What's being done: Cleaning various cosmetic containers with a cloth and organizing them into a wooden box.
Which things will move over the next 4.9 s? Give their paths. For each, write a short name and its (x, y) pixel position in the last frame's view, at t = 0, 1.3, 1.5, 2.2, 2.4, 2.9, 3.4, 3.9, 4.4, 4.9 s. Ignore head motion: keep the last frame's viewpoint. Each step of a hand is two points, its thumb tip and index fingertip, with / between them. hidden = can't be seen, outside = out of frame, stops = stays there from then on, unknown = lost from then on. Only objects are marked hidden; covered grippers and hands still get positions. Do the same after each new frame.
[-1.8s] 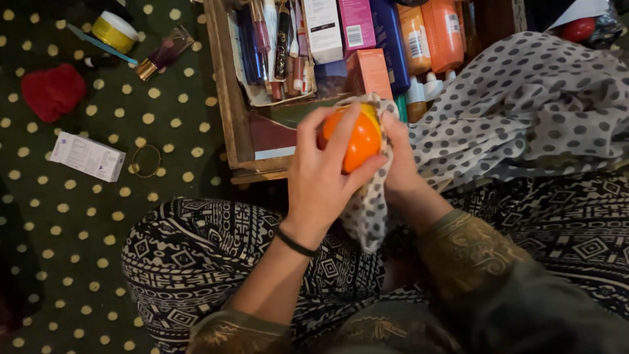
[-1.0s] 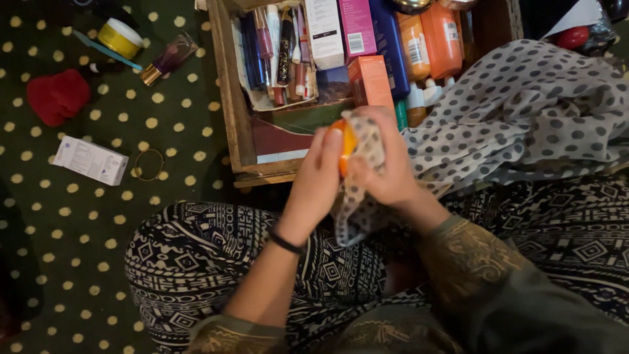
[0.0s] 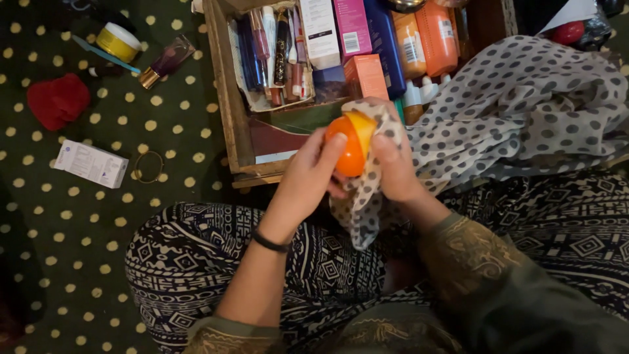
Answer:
orange and yellow round jar: (351, 144) (358, 140) (360, 135) (343, 149) (338, 150) (351, 136) (335, 143) (345, 130) (330, 121) (287, 101)
left hand: (344, 138)/(342, 128) (345, 141)/(345, 132) (368, 162)/(346, 111) (322, 128)/(333, 132) (331, 137)/(331, 134) (364, 165)/(347, 109) (335, 135)/(337, 128) (355, 159)/(333, 103) (340, 147)/(311, 94) (302, 123)/(254, 92)
right hand: (371, 131)/(357, 104) (383, 127)/(367, 106) (387, 121)/(362, 115) (335, 176)/(343, 105) (335, 174)/(342, 111) (357, 125)/(336, 114) (338, 155)/(338, 105) (355, 139)/(349, 98) (354, 132)/(341, 122) (323, 169)/(313, 139)

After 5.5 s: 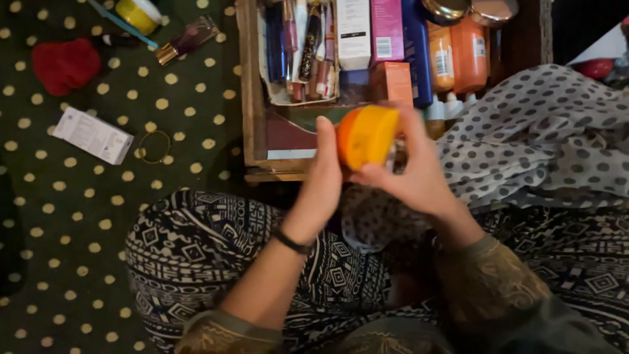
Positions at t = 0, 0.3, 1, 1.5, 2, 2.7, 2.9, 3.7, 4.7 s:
orange and yellow round jar: (368, 138) (352, 105) (284, 128) (287, 132) (280, 119) (285, 139) stops
grey polka-dot cloth: (521, 148) (504, 151) (491, 150) (498, 148) (506, 146) (491, 148) (499, 147) (494, 149) hidden
left hand: (330, 115)/(363, 140) (425, 209)/(422, 199) (423, 232)/(424, 223) (415, 259)/(419, 252) (418, 275)/(419, 256) (392, 231)/(381, 249) (390, 231)/(388, 247) (387, 186)/(387, 187) (177, 56)/(174, 44)
right hand: (363, 162)/(383, 101) (345, 140)/(374, 77) (297, 138)/(314, 111) (293, 145)/(313, 125) (300, 123)/(313, 121) (338, 121)/(349, 105) (308, 139)/(319, 111) (347, 129)/(332, 123) unknown

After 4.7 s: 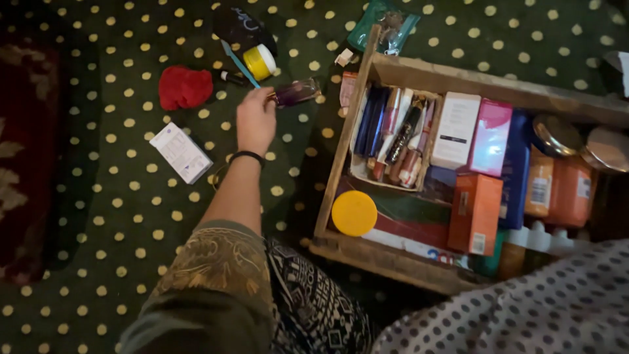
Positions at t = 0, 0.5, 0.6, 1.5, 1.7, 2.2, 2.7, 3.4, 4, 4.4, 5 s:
grey polka-dot cloth: hidden hidden (538, 315) outside outside outside outside outside outside outside outside
purple perfume bottle with gold cap: (292, 94) (293, 95) (294, 100) (465, 265) (454, 268) (442, 263) (437, 262) (435, 328) (420, 287) (418, 268) (418, 278)
left hand: (270, 100)/(271, 89) (292, 111)/(281, 110) (292, 107)/(283, 110) (425, 259)/(435, 244) (426, 257)/(435, 251) (419, 248)/(435, 249) (422, 241)/(430, 240) (461, 295)/(435, 296) (421, 236)/(412, 251) (413, 227)/(432, 248) (401, 244)/(435, 231)

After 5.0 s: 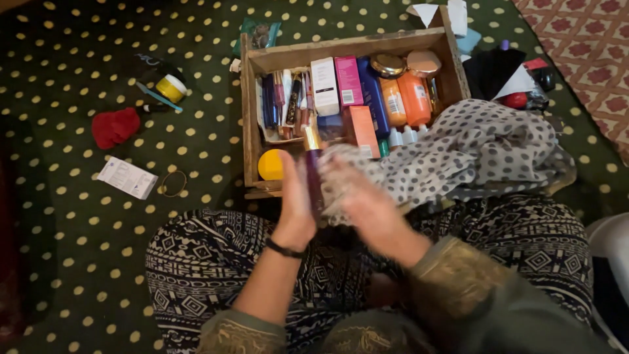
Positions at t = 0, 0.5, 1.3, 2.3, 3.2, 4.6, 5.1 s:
purple perfume bottle with gold cap: (313, 169) (329, 172) hidden (316, 160) (330, 140) stops
left hand: (284, 143)/(324, 142) (288, 158)/(333, 155) (298, 145)/(338, 155) (305, 137)/(343, 146) (336, 141)/(338, 145) (310, 114)/(296, 134) (197, 98)/(171, 72)
right hand: (356, 176)/(357, 176) (318, 201)/(307, 178) (333, 166)/(329, 138) (353, 155)/(336, 170) (302, 279)/(309, 268) unknown

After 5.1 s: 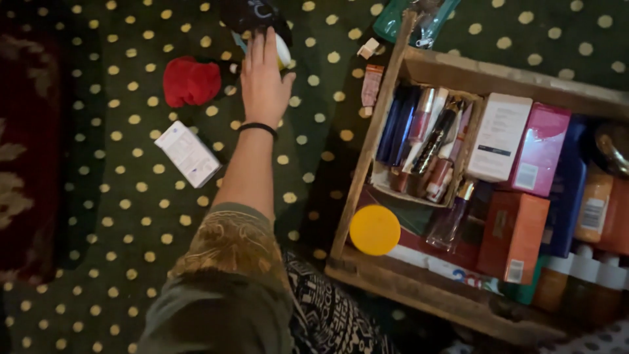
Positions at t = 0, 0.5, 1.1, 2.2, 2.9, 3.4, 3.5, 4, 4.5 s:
small yellow jar with white lid: (280, 52) (294, 72) (186, 144) (470, 344) (479, 339) (465, 350) (472, 332) outside (519, 353)
black plastic packet: (254, 17) (253, 53) (283, 108) stops
left hand: (291, 72)/(271, 30) (311, 80)/(288, 58) (173, 145)/(159, 132) (476, 322)/(455, 328) (497, 348)/(458, 301) (470, 309)/(462, 344) (474, 312)/(457, 299) (501, 331)/(482, 348) outside/(520, 316)

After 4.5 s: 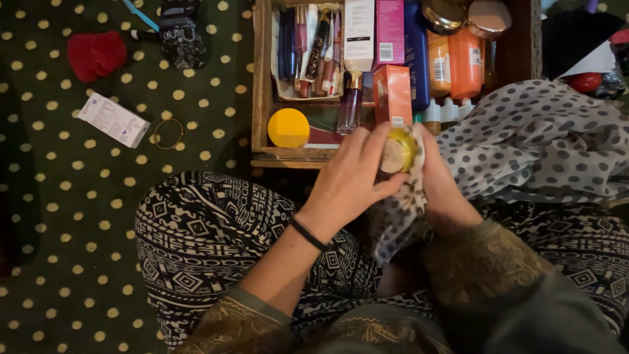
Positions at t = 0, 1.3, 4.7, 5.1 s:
grey polka-dot cloth: (519, 148) (519, 148) (537, 145) (539, 142)
small yellow jar with white lid: (397, 151) (376, 136) (329, 129) (329, 129)
small white printed carton: (114, 120) (114, 120) (390, 171) (384, 169)
left hand: (405, 176)/(391, 125) (403, 161)/(366, 116) (394, 148)/(413, 134) (379, 136)/(413, 145)
right hand: (404, 137)/(390, 132) (391, 155)/(392, 125) (442, 143)/(476, 106) (436, 116)/(457, 77)

